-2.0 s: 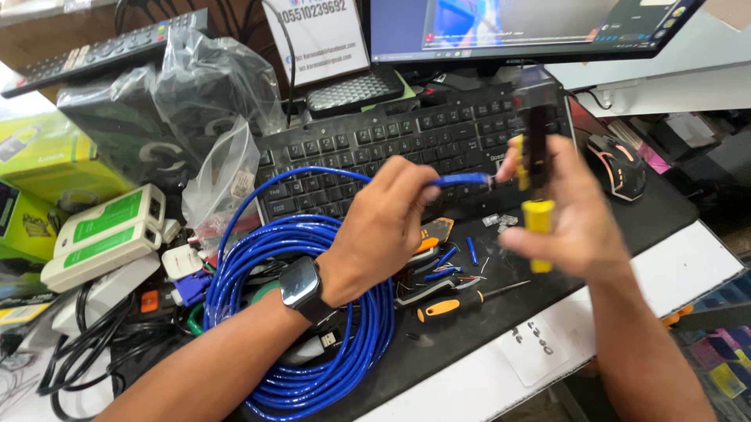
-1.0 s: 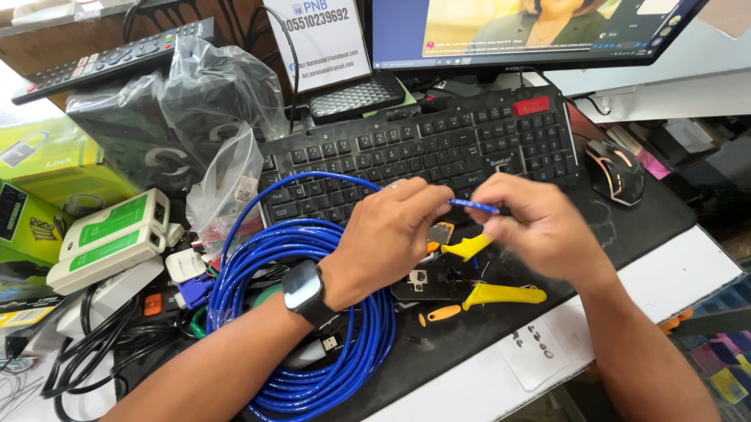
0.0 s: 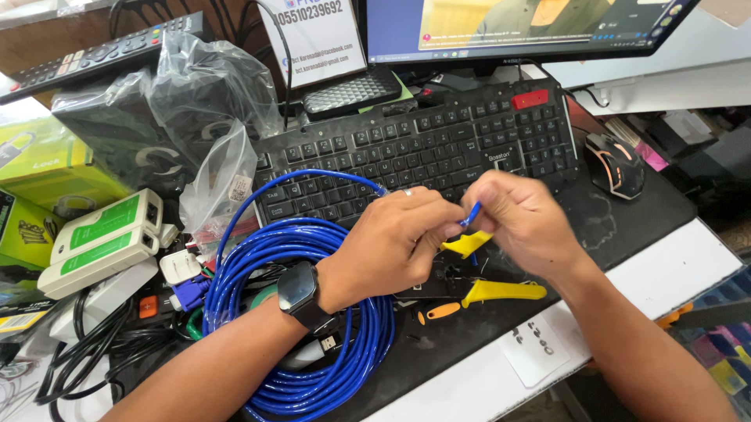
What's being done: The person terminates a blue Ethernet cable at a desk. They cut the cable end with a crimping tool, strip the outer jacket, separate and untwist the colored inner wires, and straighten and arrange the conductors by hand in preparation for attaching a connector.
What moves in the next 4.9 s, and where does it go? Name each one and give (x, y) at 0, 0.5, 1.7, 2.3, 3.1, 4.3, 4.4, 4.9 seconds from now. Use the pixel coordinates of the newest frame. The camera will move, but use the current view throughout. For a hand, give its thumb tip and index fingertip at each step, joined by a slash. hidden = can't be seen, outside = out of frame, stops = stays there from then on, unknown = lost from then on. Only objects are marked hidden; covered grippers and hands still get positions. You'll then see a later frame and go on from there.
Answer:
blue Ethernet cable: (466, 222) (457, 206) (385, 188) (419, 171) (435, 181) (433, 184) stops
short blue cable jacket piece: hidden hidden hidden hidden (457, 166) (461, 152) (487, 137) hidden
left hand: (448, 232)/(459, 221) (450, 212)/(452, 205) (436, 211)/(436, 213) (410, 168)/(414, 183) (428, 180)/(444, 205) (432, 189)/(438, 186) (431, 190)/(440, 183) (433, 197)/(439, 169)
right hand: (486, 188)/(473, 210) (475, 212)/(483, 203) (418, 172)/(428, 183) (437, 181)/(458, 212) (464, 170)/(430, 171) (487, 133)/(461, 137) (511, 110)/(492, 114) (453, 242)/(453, 236)

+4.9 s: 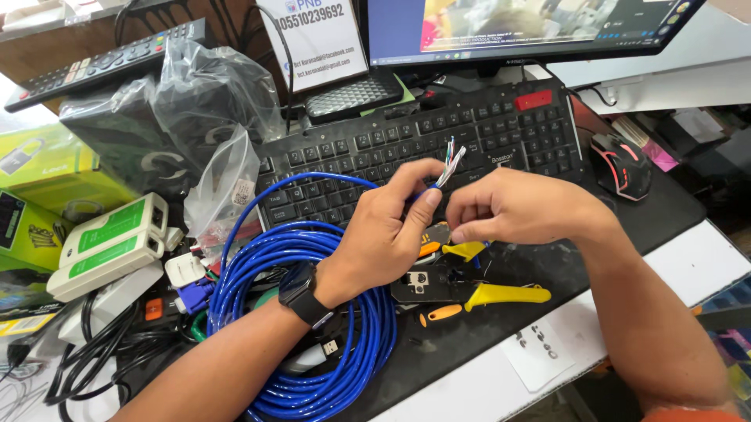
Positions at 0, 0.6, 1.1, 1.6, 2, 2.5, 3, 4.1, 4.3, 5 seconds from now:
blue Ethernet cable: (435, 188) (430, 185) (428, 187) (419, 175) (415, 177) (431, 198) (433, 204) (433, 213) (425, 211) (424, 187)
left hand: (435, 196)/(443, 168) (428, 196)/(434, 132) (424, 197)/(429, 131) (417, 184)/(425, 145) (415, 185)/(421, 134) (426, 208)/(447, 142) (436, 219)/(433, 186) (427, 197)/(424, 222) (417, 191)/(417, 204) (419, 186)/(439, 166)
right hand: (456, 240)/(456, 234) (481, 160)/(470, 141) (459, 174)/(453, 145) (441, 190)/(450, 166) (440, 213)/(443, 204) (471, 169)/(457, 143) (444, 184)/(445, 179) (448, 208)/(445, 200) (448, 187)/(447, 188) (445, 174)/(437, 166)

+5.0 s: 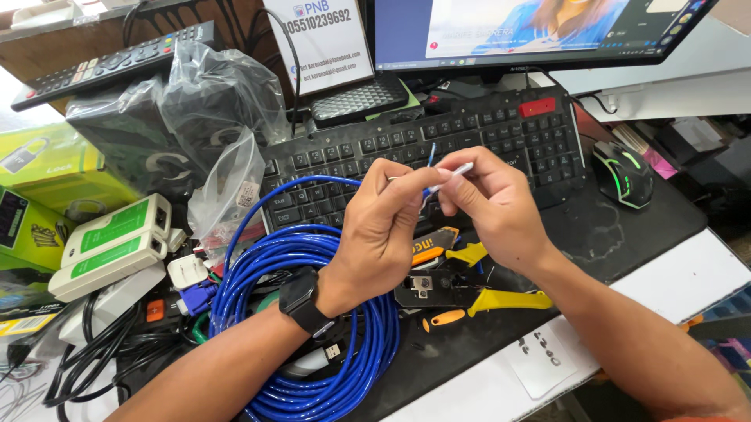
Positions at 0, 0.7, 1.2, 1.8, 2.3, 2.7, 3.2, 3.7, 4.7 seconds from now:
blue Ethernet cable: (426, 193) (423, 184) (405, 180) (403, 177) (377, 181) (383, 178) (412, 170) (428, 184) (342, 183)
black crimping tool with yellow handles: (467, 287) (467, 287) (467, 287) (467, 287) (457, 291) (471, 281) (502, 182) (486, 170) (435, 204)
orange and black screwdriver: (461, 314) (461, 314) (461, 314) (461, 314) (461, 314) (466, 332) (531, 360) stops
left hand: (421, 192)/(442, 172) (424, 191)/(423, 175) (402, 185)/(407, 163) (402, 179)/(393, 165) (402, 169)/(401, 175) (403, 174)/(403, 169) (406, 173)/(412, 157) (428, 192)/(425, 182) (419, 206)/(439, 201)
right hand: (447, 181)/(440, 172) (437, 198)/(441, 185) (420, 205)/(416, 189) (432, 276)/(438, 232) (476, 331)/(426, 258) (476, 315)/(419, 259) (498, 265)/(471, 161) (459, 221)/(515, 112) (441, 244)/(454, 148)

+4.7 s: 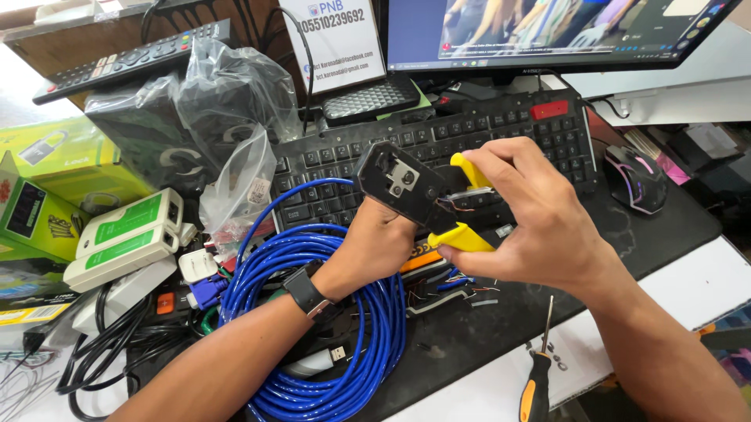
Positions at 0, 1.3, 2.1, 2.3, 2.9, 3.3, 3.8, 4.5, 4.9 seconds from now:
blue Ethernet cable: (350, 183) (332, 183) (424, 189) (420, 192) (413, 179) (413, 174) (431, 189) (462, 228) (461, 224)
black crimping tool with yellow handles: (444, 205) (430, 201) (498, 153) (506, 148) (459, 296) (449, 308) (512, 227) (599, 235) (574, 242)
left hand: (426, 207)/(446, 203) (425, 211)/(443, 204) (419, 186)/(430, 188) (416, 196)/(422, 192) (415, 185)/(419, 187) (416, 180)/(420, 171) (432, 201)/(436, 183) (464, 236)/(466, 226) (474, 232)/(463, 225)
right hand: (448, 245)/(463, 150) (443, 243)/(475, 176) (500, 215)/(474, 151) (488, 219)/(485, 138) (500, 319)/(440, 261) (490, 332)/(432, 271) (545, 262)/(502, 189) (616, 263)/(600, 203) (594, 274)/(568, 212)

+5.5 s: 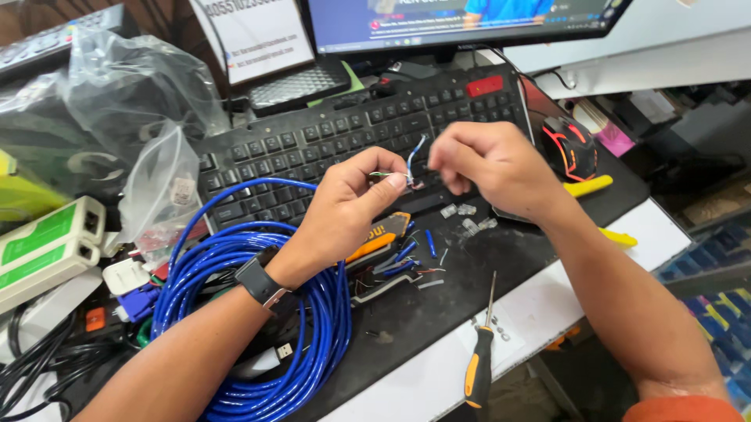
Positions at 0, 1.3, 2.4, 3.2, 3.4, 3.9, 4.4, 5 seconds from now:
blue Ethernet cable: (408, 181) (368, 153) (377, 157) (399, 168) (389, 161) (385, 158) stops
left hand: (401, 181)/(406, 180) (361, 151)/(369, 145) (378, 157)/(383, 156) (397, 170)/(403, 170) (387, 164)/(396, 165) (383, 161)/(393, 166) (378, 155)/(393, 162) (375, 154)/(393, 159)
right hand: (438, 148)/(437, 167) (423, 150)/(402, 160) (427, 137)/(411, 139) (446, 164)/(438, 178) (440, 151)/(425, 161) (432, 134)/(421, 144) (435, 153)/(424, 167) (439, 153)/(422, 162)

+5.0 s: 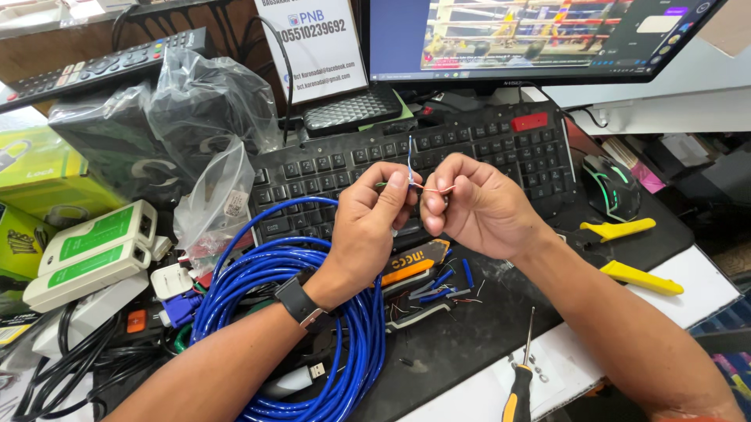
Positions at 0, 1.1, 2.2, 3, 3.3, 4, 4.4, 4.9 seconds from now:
left hand: (402, 176)/(418, 183) (397, 176)/(413, 182) (416, 184)/(418, 180) (415, 188)/(416, 184) (409, 188)/(411, 189) (401, 182)/(413, 190) (408, 185)/(419, 187) (402, 183)/(415, 184)
right hand: (466, 180)/(447, 188) (459, 189)/(439, 190) (439, 181)/(431, 173) (433, 185)/(432, 176) (436, 180)/(433, 174) (429, 200)/(432, 196) (447, 166)/(445, 165) (470, 168)/(449, 170)

